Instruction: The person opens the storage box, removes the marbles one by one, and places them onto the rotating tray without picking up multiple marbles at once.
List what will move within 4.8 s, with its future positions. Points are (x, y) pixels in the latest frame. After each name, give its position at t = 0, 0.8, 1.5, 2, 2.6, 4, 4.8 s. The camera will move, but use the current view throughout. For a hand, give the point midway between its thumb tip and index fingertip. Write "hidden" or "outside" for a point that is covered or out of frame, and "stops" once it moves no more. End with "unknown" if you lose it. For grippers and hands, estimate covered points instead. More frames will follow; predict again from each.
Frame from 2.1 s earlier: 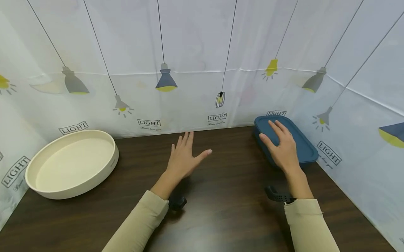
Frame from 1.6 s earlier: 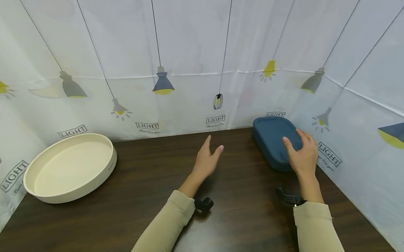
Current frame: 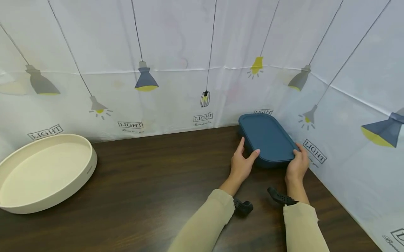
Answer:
blue storage box: (267, 147) (260, 148) (247, 151) (238, 153) (220, 156) (178, 159) (171, 160)
blue box lid: (268, 137) (261, 139) (248, 142) (238, 144) (220, 147) (179, 152) (174, 153)
left hand: (255, 142) (248, 145) (236, 149) (226, 152) (207, 158) (164, 163) (165, 170)
right hand: (300, 145) (291, 147) (279, 147) (269, 148) (252, 151) (211, 156) (204, 157)

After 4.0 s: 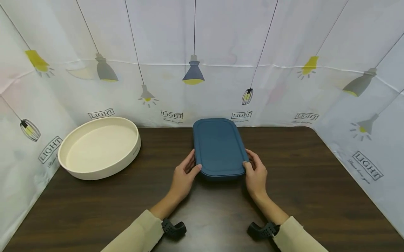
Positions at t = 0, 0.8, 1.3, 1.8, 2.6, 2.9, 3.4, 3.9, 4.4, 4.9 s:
blue box lid: (219, 147) (213, 147) (212, 147) (212, 147) (213, 147) (213, 146) (216, 138) (233, 128) (246, 132) (251, 141)
right hand: (249, 155) (242, 155) (231, 163) (223, 172) (223, 172) (224, 171) (231, 163) (251, 155) (261, 160) (267, 161)

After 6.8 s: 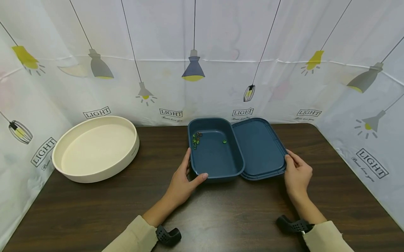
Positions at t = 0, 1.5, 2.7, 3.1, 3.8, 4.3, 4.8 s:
right hand: (290, 151) (286, 159) (286, 159) (272, 154) (245, 148) (243, 151) (244, 151)

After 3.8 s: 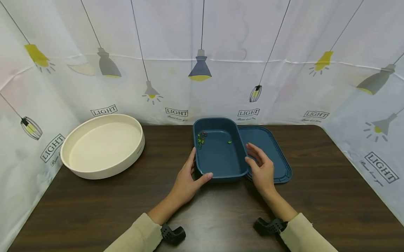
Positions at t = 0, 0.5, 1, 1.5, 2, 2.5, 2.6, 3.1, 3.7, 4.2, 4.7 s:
round cream rotating tray: (103, 146) (103, 146) (103, 146) (103, 146) (103, 146) (104, 146) (104, 147) (104, 147) (118, 152) (132, 157) (143, 160)
left hand: (208, 159) (204, 156) (168, 142) (114, 134) (79, 146) (71, 154) (72, 154) (74, 155) (87, 160) (102, 161) (113, 161)

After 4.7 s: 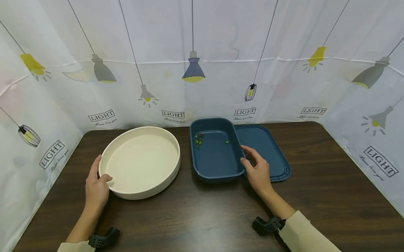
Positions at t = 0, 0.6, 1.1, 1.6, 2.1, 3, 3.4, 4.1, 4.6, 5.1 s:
round cream rotating tray: (140, 162) (148, 163) (151, 164) stops
green glass marble: (200, 142) (200, 142) (200, 142) (200, 142) (200, 142) (200, 142) (200, 142) (199, 142) (197, 136) (177, 139)
left hand: (110, 165) (119, 160) (122, 152) (127, 152) stops
right hand: (245, 151) (245, 151) (245, 151) (246, 149) (229, 135) (205, 134) (204, 139) (203, 141) (203, 136) (183, 141)

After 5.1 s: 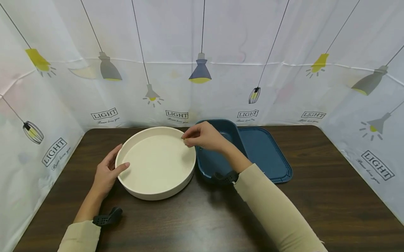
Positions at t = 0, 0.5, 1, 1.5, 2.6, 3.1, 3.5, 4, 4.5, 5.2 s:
green glass marble: (183, 139) (159, 149) (155, 160) (157, 166) stops
right hand: (189, 141) (166, 150) (161, 161) (164, 165) (188, 144) (204, 134) (208, 126) (208, 138) (206, 144) (209, 143)

